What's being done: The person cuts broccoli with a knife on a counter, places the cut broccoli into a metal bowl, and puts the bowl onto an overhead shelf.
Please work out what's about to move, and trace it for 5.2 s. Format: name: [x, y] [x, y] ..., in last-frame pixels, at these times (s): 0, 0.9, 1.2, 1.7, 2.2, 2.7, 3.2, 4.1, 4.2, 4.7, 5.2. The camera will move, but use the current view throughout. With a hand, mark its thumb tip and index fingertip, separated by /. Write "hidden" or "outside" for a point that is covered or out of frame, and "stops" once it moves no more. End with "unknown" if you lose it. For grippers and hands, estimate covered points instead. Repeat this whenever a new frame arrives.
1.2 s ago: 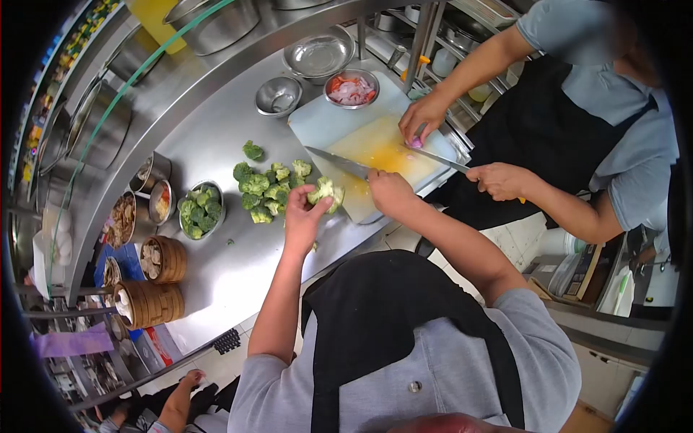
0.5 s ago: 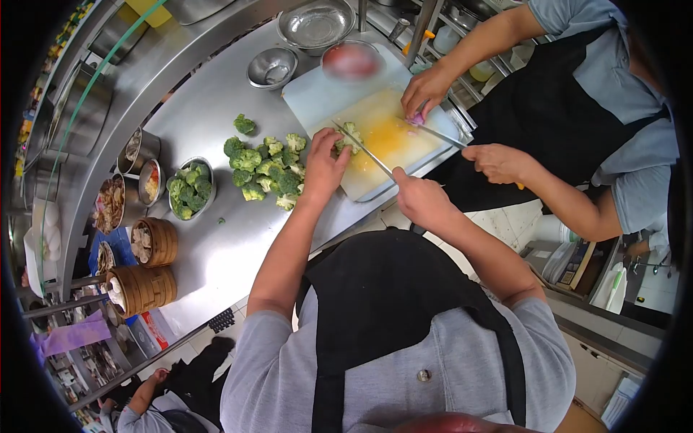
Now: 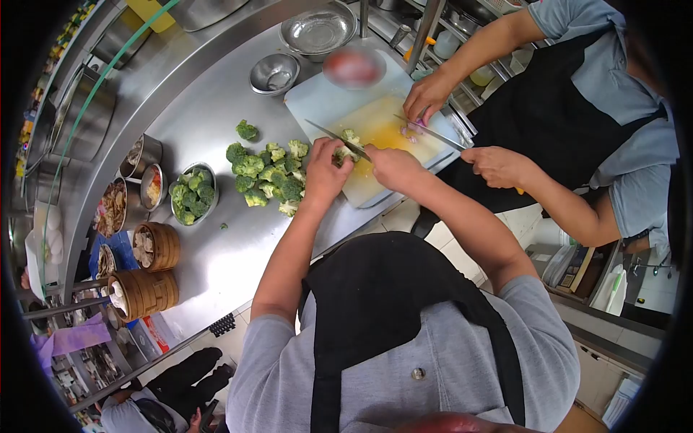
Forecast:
kitchen knife: [346, 144] [389, 148] [391, 155] [398, 170] [384, 161] [369, 161] [361, 157] [345, 135] [348, 130] [357, 130] [343, 121]
broccoli piece with pale stem: [348, 146] [361, 142] [357, 140] [359, 146] [362, 144] [334, 144] [336, 142] stops
left hand: [347, 158]/[341, 145] [361, 150]/[355, 140] [360, 152]/[360, 145] [369, 169]/[375, 158] [372, 166]/[373, 152] [338, 148]/[329, 138] [335, 149]/[327, 141] [333, 163]/[326, 154] [333, 164]/[325, 153] [313, 205]/[300, 187] [200, 228]/[189, 225]
right hand: [378, 163]/[375, 155] [410, 190]/[405, 151] [419, 204]/[409, 162] [433, 223]/[419, 182] [414, 213]/[399, 176] [402, 205]/[387, 169] [398, 203]/[382, 168] [381, 177]/[361, 146] [385, 175]/[367, 144] [385, 163]/[369, 134] [366, 149]/[352, 122]

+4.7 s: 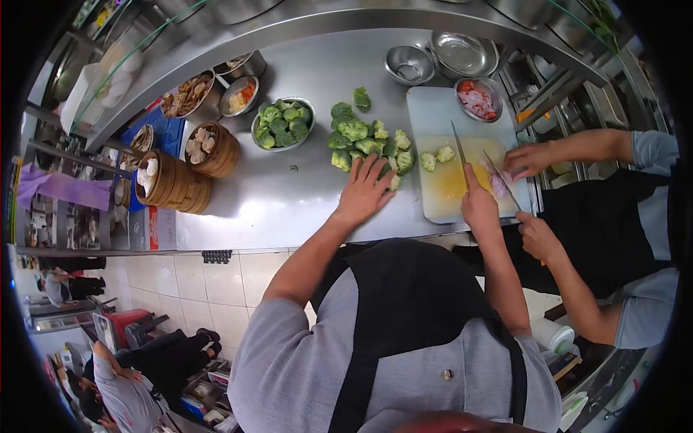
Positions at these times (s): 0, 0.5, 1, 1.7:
kitchen knife: [461, 154] [453, 140] [447, 137] [447, 136]
metal bowl of broccoli florets: [283, 124] [283, 124] [285, 125] [119, 146]
left hand: [393, 195]/[391, 174] [279, 156]/[268, 148] [258, 134]/[263, 137] [89, 171]/[99, 165]
right hand: [469, 194]/[469, 164] [459, 174]/[459, 145] [453, 172]/[457, 151] [449, 171]/[453, 149]

